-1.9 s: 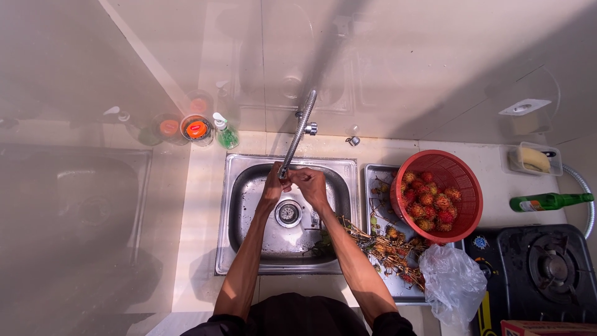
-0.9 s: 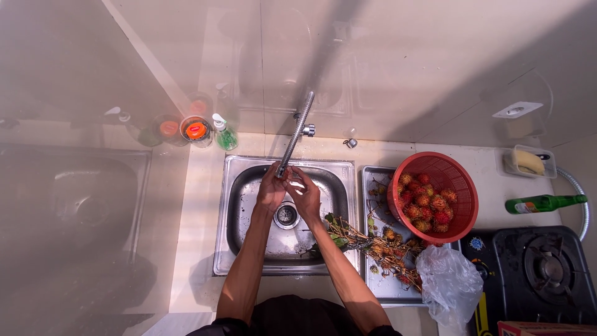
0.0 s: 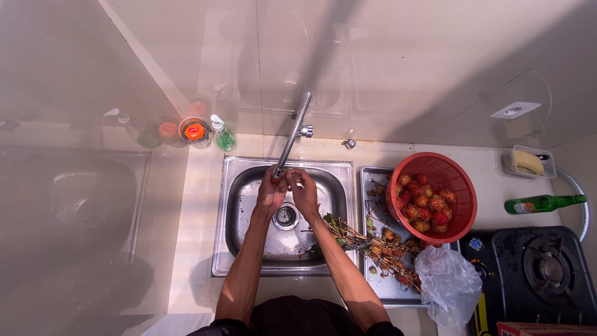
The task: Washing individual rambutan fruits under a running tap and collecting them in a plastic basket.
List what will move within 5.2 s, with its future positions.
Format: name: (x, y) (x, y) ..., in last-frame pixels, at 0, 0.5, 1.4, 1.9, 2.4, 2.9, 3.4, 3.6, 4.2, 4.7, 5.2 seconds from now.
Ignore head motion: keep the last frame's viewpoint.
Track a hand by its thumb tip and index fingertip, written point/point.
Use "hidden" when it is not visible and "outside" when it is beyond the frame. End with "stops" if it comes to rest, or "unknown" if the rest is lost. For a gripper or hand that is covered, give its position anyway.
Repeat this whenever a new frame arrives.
reddish rambutan: (281, 180) (282, 179) (301, 183) (427, 198) hidden hidden hidden hidden hidden hidden hidden
small yellow-orange rambutan: hidden hidden hidden hidden hidden hidden (376, 219) (349, 210) (340, 217) (351, 219) (364, 213)
left hand: (275, 166)/(281, 172) (281, 175)/(277, 161) (280, 185)/(278, 178) (289, 200)/(289, 195) (309, 208)/(309, 201) (333, 218)/(334, 210) (329, 215)/(331, 202) (343, 225)/(344, 202) (333, 216)/(333, 214) (341, 214)/(343, 217) (359, 215)/(362, 218)
right hand: (288, 175)/(286, 173) (286, 176)/(287, 168) (305, 177)/(296, 181) (420, 203)/(426, 186) (397, 247)/(397, 238) (380, 228)/(379, 223) (376, 224)/(390, 210) (345, 217)/(366, 194) (333, 223)/(343, 212) (347, 225)/(356, 218) (375, 216)/(374, 200)

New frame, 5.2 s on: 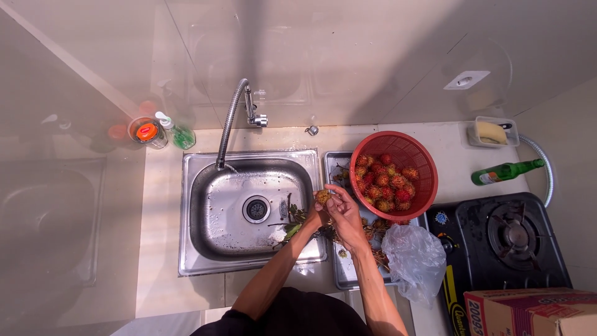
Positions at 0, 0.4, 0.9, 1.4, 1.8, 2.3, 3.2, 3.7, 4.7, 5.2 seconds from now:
small yellow-orange rambutan: (323, 197) (265, 183) (239, 174) (236, 175) (236, 175) (241, 174) (232, 174) (240, 168) (238, 173) (237, 174)
left hand: (323, 199)/(328, 203) (267, 179)/(267, 167) (235, 163)/(238, 167) (231, 161)/(235, 166) (238, 166)/(240, 166) (234, 162)/(240, 167) (212, 161)/(239, 155) (241, 165)/(246, 154) (231, 167)/(234, 170) (232, 168)/(232, 170)
right hand: (325, 198)/(324, 182) (264, 183)/(266, 172) (258, 184)/(257, 178) (243, 174)/(242, 173) (239, 172)/(240, 173) (252, 165)/(246, 171) (231, 178)/(228, 176) (236, 173)/(238, 156) (236, 177)/(237, 162) (235, 174)/(233, 168)

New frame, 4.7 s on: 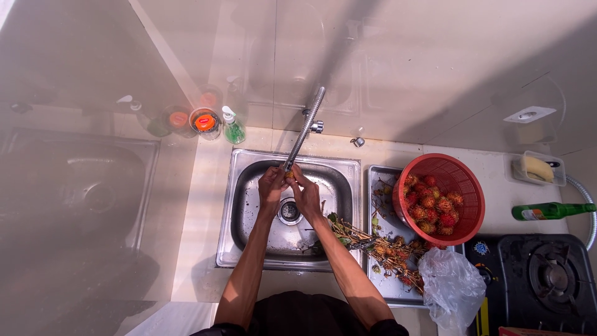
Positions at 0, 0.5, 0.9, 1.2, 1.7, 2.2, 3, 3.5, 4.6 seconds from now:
small yellow-orange rambutan: (289, 175) (287, 175) (287, 174) (287, 175) (290, 178) (366, 177) (429, 198) hidden hidden
left hand: (282, 168)/(284, 172) (282, 169)/(281, 171) (285, 171)/(283, 164) (287, 173)/(288, 168) (290, 171)/(293, 177) (289, 177)/(290, 176) (341, 204)/(340, 201) (389, 261)/(390, 243) (393, 245)/(388, 242)
right hand: (290, 179)/(292, 164) (287, 175)/(286, 169) (293, 167)/(287, 165) (288, 172)/(287, 174) (295, 176)/(288, 177) (356, 180)/(361, 170) (426, 199)/(423, 191) (398, 261)/(400, 259) (412, 255)/(411, 252)

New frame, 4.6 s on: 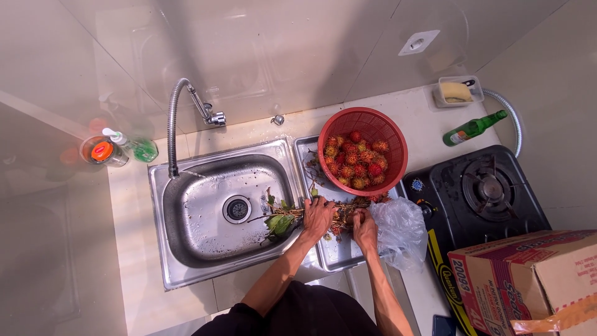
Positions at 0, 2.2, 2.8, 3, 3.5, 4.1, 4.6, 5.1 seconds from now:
left hand: (336, 209)/(332, 208) (339, 211)/(334, 208) (338, 211)/(334, 208) (338, 210)/(334, 206) (333, 215)/(332, 202) (336, 218)/(336, 201) (336, 214)/(339, 200) (349, 214)/(350, 214)

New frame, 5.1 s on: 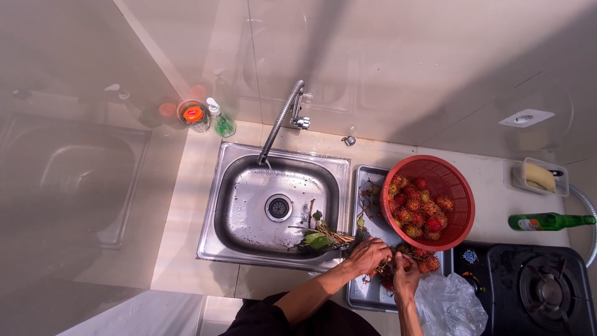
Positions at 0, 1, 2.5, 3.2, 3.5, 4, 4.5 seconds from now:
orange-red rambutan: (403, 262) (363, 208) (354, 218) (266, 177) (270, 187) (276, 187) (266, 182)
left hand: (386, 256)/(387, 256) (334, 210)/(342, 198) (344, 209)/(355, 199) (269, 181)/(269, 168) (272, 190)/(278, 183) (276, 189)/(284, 186) (266, 174)/(271, 170)
right hand: (399, 253)/(399, 255) (376, 215)/(374, 201) (367, 216)/(356, 207) (270, 174)/(275, 185) (274, 187)/(280, 198) (287, 189)/(286, 200) (364, 188)/(358, 193)

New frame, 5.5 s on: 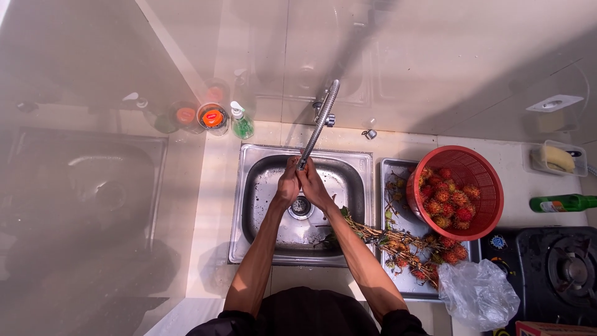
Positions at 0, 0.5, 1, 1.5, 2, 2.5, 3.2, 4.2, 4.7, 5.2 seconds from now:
left hand: (290, 163)/(291, 165) (297, 172)/(292, 168) (299, 177)/(294, 172) (298, 173)/(293, 169) (304, 174)/(297, 168) (300, 175)/(293, 165) (288, 151)/(296, 148) (301, 163)/(303, 154) (297, 167)/(301, 154) (290, 162)/(296, 154)
right hand: (300, 165)/(298, 153) (302, 158)/(295, 154) (296, 161)/(292, 162) (295, 164)/(291, 156) (301, 165)/(293, 157) (297, 156)/(288, 164) (300, 171)/(292, 165) (302, 175)/(307, 157) (298, 172)/(302, 166) (300, 171)/(295, 169)

